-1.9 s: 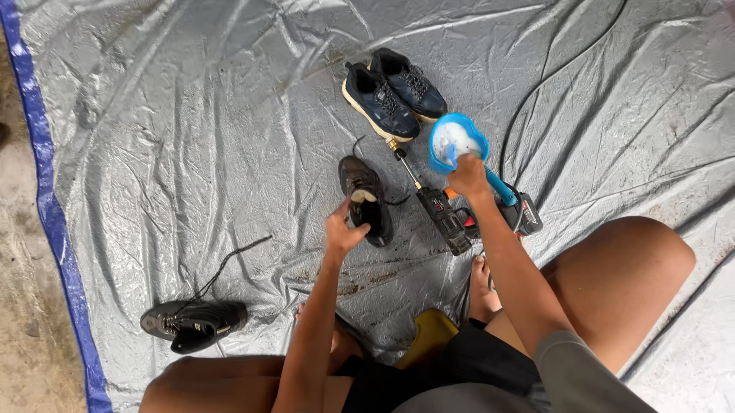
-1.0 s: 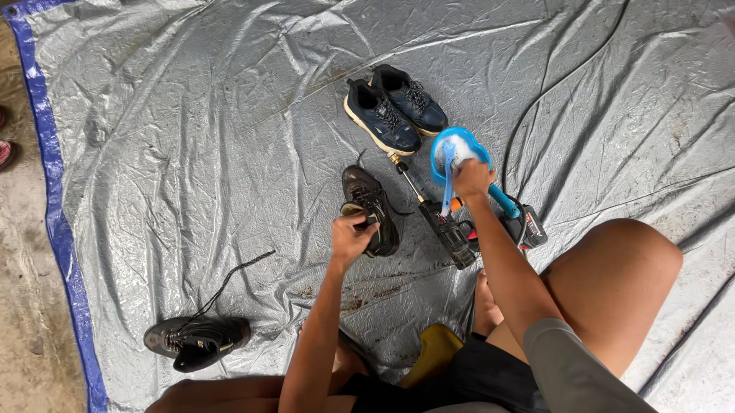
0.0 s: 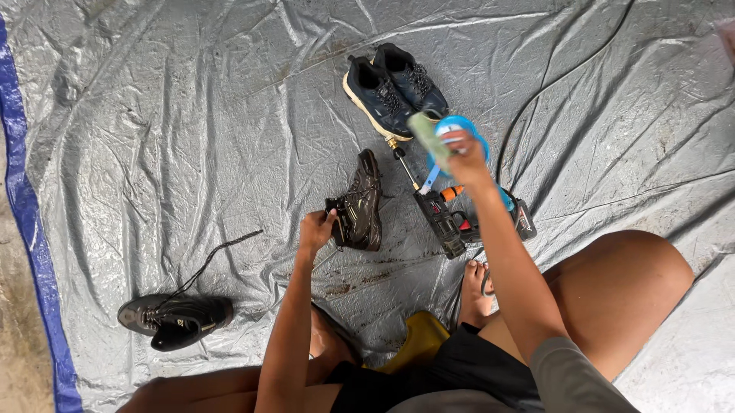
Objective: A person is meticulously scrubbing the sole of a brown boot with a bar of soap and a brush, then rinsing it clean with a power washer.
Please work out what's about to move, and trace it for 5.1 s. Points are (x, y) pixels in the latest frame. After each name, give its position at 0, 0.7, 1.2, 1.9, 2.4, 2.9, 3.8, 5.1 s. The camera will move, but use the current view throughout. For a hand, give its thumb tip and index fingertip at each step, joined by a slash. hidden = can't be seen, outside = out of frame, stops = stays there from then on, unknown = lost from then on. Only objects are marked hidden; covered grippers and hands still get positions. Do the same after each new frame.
dark brown lace-up boot: (361, 206) (368, 209) (358, 206) (359, 211) (374, 217) (371, 213) (370, 215) (367, 204)
pale green scrub brush: (428, 139) (386, 192) (364, 220) (364, 227) (372, 214) (380, 189) (375, 184) (351, 170)
left hand: (335, 209)/(330, 226) (369, 221)/(362, 215) (288, 179)/(284, 186) (369, 206)/(379, 197) (361, 211)/(355, 203) (357, 233)/(359, 212) (358, 238)/(362, 218) (378, 271)/(365, 218)
right hand: (442, 160)/(441, 139) (393, 197)/(395, 187) (371, 230)/(368, 209) (369, 239)/(365, 220) (381, 227)/(378, 205) (385, 202)/(386, 179) (372, 200)/(379, 176) (356, 187)/(356, 162)

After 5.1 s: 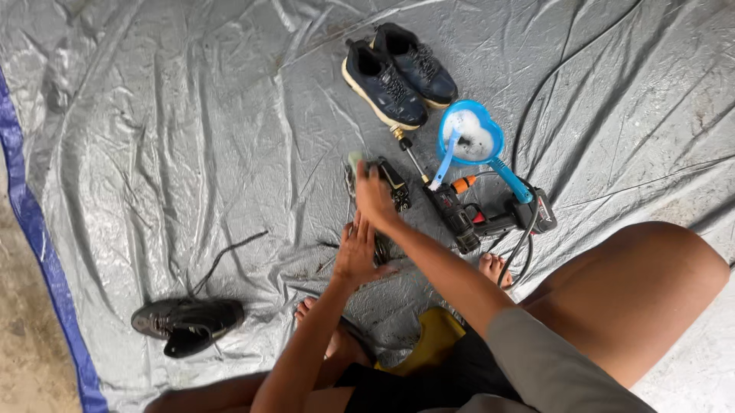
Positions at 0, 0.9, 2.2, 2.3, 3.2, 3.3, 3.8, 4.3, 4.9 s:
pale green scrub brush: (358, 168) (347, 189) (373, 163) (372, 180) (369, 186) (376, 176) (371, 179) (381, 185) (402, 204)
left hand: (391, 274)/(375, 219) (384, 266)/(376, 230) (387, 266)/(370, 206) stops
right hand: (364, 185)/(363, 160) (352, 213)/(350, 186) (376, 180)/(376, 156) (372, 204)/(374, 176) (366, 204)/(367, 180) (378, 192)/(379, 170) (374, 198)/(373, 173) (382, 208)/(381, 182) (402, 220)/(403, 197)

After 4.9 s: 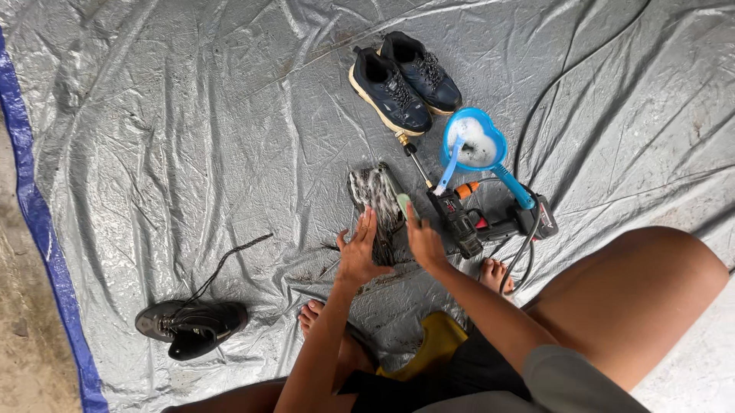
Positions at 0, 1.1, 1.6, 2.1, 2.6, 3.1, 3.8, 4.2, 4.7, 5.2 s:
pale green scrub brush: (407, 209) (385, 165) (379, 161) (381, 162) (375, 166) (369, 174) (371, 167) (374, 193) (373, 191) (376, 201)
right hand: (406, 225)/(407, 202) (385, 176)/(387, 155) (380, 171)/(382, 152) (381, 171)/(382, 155) (370, 177)/(370, 159) (367, 188)/(369, 172) (371, 178)/(372, 163) (374, 200)/(376, 183) (375, 204)/(374, 184) (375, 216)/(377, 197)

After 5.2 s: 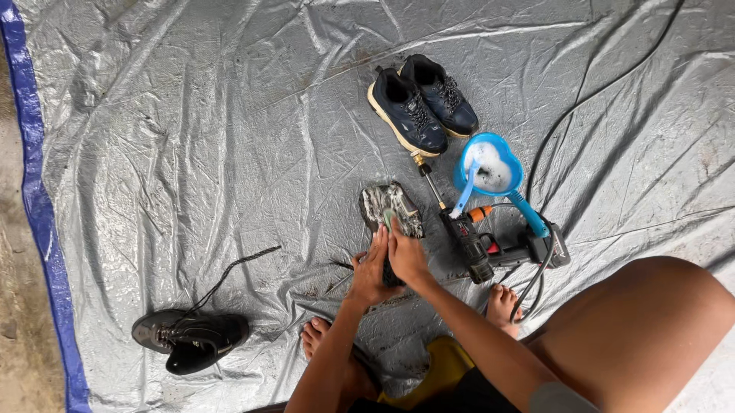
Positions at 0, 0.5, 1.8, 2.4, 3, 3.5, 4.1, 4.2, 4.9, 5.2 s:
pale green scrub brush: (390, 223) (400, 206) (389, 189) (409, 226) (407, 199) (378, 185) (378, 205) (379, 217) (379, 197) (375, 185)
right hand: (389, 238)/(391, 218) (402, 227)/(401, 203) (386, 201)/(387, 185) (409, 239)/(410, 217) (405, 216)/(410, 194) (381, 197)/(379, 176) (378, 226)/(381, 203) (379, 236)/(382, 211) (375, 213)/(378, 192) (373, 193)/(379, 176)

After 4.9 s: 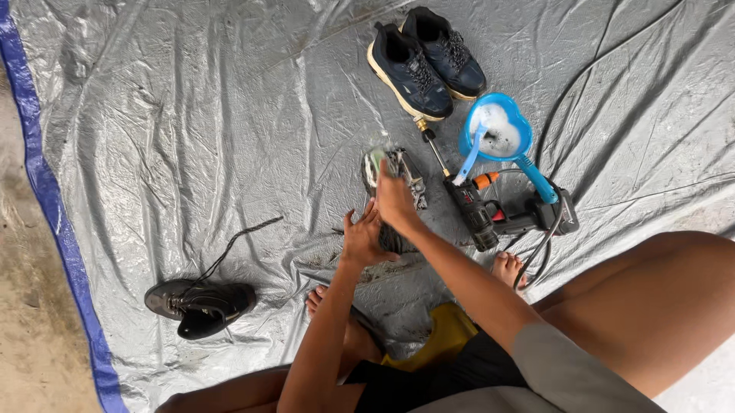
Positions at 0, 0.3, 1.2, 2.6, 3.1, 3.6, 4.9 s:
dark brown lace-up boot: (392, 195) (389, 193) (386, 187) stops
pale green scrub brush: (380, 165) (375, 152) (381, 152) (387, 196) (380, 184) (386, 209) (492, 135)
left hand: (399, 264)/(386, 207) (398, 256)/(382, 200) (395, 251)/(382, 191) (389, 246)/(379, 179) (384, 246)/(372, 183) (385, 247)/(373, 183) (394, 243)/(379, 177)
right hand: (376, 182)/(379, 160) (374, 161)/(380, 143) (376, 165)/(378, 142) (387, 212)/(390, 189) (379, 203)/(384, 176) (387, 231)/(388, 204) (486, 146)/(497, 144)

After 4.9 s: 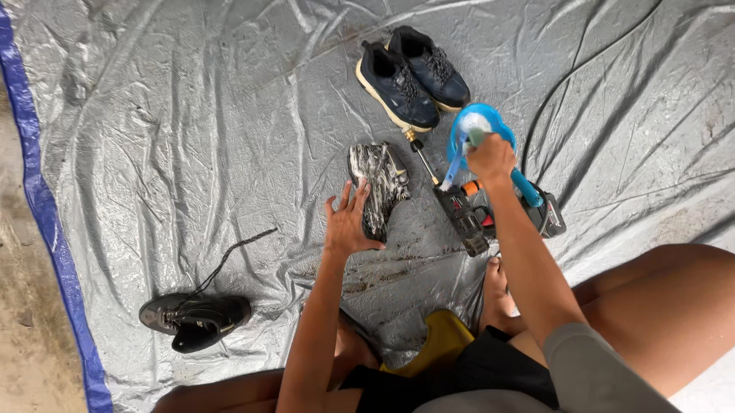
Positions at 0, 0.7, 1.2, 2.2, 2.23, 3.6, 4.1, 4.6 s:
pale green scrub brush: (477, 139) (389, 216) (371, 193) (380, 201) (382, 208) (376, 158) (390, 166) (389, 177)
left hand: (386, 246)/(369, 182) (382, 240)/(364, 176) (370, 241)/(363, 182) (385, 245)/(364, 178) (384, 245)/(364, 177) (385, 248)/(366, 178) (384, 248)/(364, 180) (390, 249)/(361, 180)
right hand: (471, 149)/(482, 147) (385, 237)/(388, 214) (370, 214)/(372, 187) (381, 214)/(381, 191) (382, 220)/(382, 197) (375, 176)/(373, 153) (391, 187)/(393, 162) (386, 195)/(388, 171)

